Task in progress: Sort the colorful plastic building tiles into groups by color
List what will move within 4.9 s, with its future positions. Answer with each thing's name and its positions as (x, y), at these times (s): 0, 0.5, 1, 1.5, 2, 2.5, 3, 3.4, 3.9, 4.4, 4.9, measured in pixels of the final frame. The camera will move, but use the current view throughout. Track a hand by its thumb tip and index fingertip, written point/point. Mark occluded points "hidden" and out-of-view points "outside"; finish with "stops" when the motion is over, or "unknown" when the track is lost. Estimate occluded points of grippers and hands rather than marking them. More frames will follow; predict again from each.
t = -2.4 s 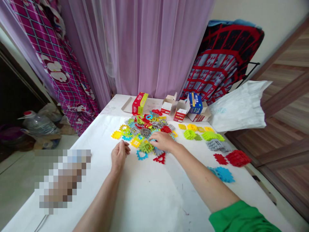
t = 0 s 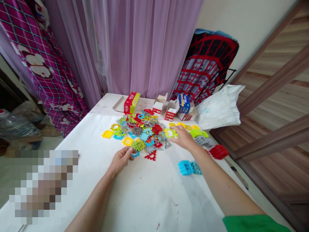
lime green window tile: (171, 133) (179, 131) (179, 131) (180, 132) (180, 132) (180, 132) (180, 132) hidden hidden hidden hidden
lime green window tile: (139, 145) (139, 145) (139, 145) (139, 145) (139, 145) (141, 150) (148, 158) (182, 131) stops
left hand: (134, 149)/(136, 154) (136, 148)/(136, 153) (134, 148)/(134, 153) (122, 144)/(122, 144) (121, 140)/(122, 138) (138, 146)/(137, 152) (149, 154)/(147, 155) (132, 146)/(132, 148) (132, 146)/(133, 149) (131, 145)/(132, 148) (129, 145)/(131, 148)
right hand: (169, 139)/(169, 129) (181, 135)/(180, 127) (180, 134)/(179, 125) (152, 155)/(147, 153) (153, 157)/(149, 156) (149, 159)/(150, 148) (149, 164)/(147, 151) (181, 138)/(182, 129) (183, 134)/(181, 128) (188, 134)/(184, 126) (189, 134)/(185, 126)

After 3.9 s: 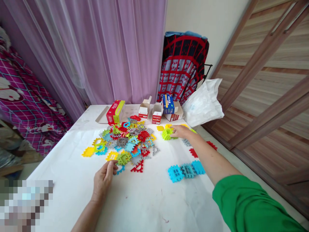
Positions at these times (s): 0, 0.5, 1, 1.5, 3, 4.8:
lime green open frame tile: (124, 158) (124, 158) (124, 158) (124, 159) (132, 173) (152, 140)
left hand: (113, 162)/(117, 164) (112, 162)/(117, 163) (110, 161)/(116, 163) (123, 167)/(122, 159) (128, 174)/(128, 171) (125, 173)/(128, 178)
right hand: (171, 136)/(169, 130) (176, 135)/(171, 128) (176, 136)/(172, 128) (139, 169)/(133, 167) (138, 172)/(139, 172) (161, 141)/(158, 139)

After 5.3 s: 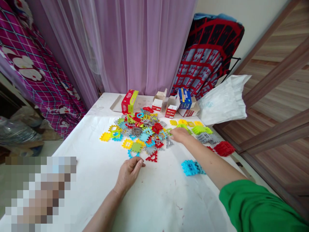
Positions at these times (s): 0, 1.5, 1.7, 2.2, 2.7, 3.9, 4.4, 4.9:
solid lime green tile: (137, 147) (137, 147) (137, 147) (136, 148) (135, 148) (191, 137) (189, 131) (189, 131)
left hand: (142, 161)/(143, 165) (142, 162)/(144, 166) (137, 157)/(139, 159) (126, 150)/(127, 150) (127, 150)/(127, 149) (140, 158)/(141, 158) stops
right hand: (172, 136)/(171, 135) (176, 129)/(182, 123) (176, 127)/(182, 121) (137, 154)/(135, 146) (135, 154)/(134, 144) (192, 143)/(187, 132) (192, 134)/(187, 125) (190, 135)/(185, 127)

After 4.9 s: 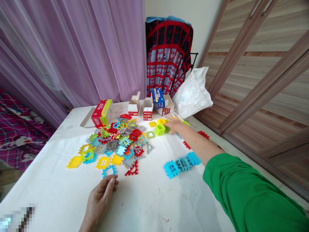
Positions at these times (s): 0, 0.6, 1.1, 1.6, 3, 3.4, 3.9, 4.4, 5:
solid light blue tile: (121, 150) (121, 150) (121, 150) (119, 154) (117, 179) (128, 177) (174, 164) (204, 155) hidden
left hand: (116, 180)/(118, 178) (115, 179)/(117, 177) (108, 171)/(112, 173) (102, 172)/(108, 172) (114, 176)/(113, 176) (112, 181)/(116, 180) (114, 179)/(117, 179) stops
right hand: (170, 134)/(165, 126) (173, 132)/(165, 125) (145, 142)/(141, 139) (122, 158)/(121, 153) (118, 186)/(115, 168) (132, 182)/(126, 164) unknown

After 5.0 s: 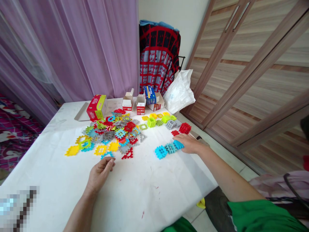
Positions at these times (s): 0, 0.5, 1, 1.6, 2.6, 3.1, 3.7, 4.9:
blue open frame tile: (107, 156) (107, 156) (107, 156) (118, 163) (162, 147) (163, 149) stops
left hand: (115, 160)/(115, 162) (114, 160)/(115, 162) (98, 161)/(99, 159) (112, 162)/(116, 162) (120, 160)/(123, 161) (122, 162)/(123, 162) (123, 162)/(123, 162) (123, 177)/(124, 174)
right hand: (184, 148)/(172, 140) (184, 148)/(171, 141) (137, 154)/(130, 154) (128, 165)/(124, 153) (158, 151)/(165, 144) (160, 153)/(167, 148) (161, 154)/(166, 147) (175, 157)/(173, 150)

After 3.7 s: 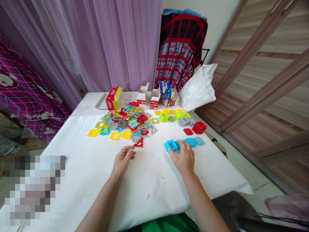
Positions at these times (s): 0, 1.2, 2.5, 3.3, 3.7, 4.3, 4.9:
blue arch cutout tile: (136, 131) (136, 131) (136, 131) (143, 137) (152, 148) (157, 146) (184, 138)
left hand: (134, 148)/(134, 149) (133, 161)/(134, 160) (130, 144)/(129, 140) (139, 137)/(139, 141) (150, 148)/(148, 152) (155, 154)/(154, 153) (147, 154)/(147, 149)
right hand: (171, 148)/(176, 142) (185, 153)/(183, 146) (170, 165)/(162, 164) (169, 157)/(164, 155) (157, 156)/(156, 140) (161, 151)/(160, 145) (179, 145)/(181, 134)

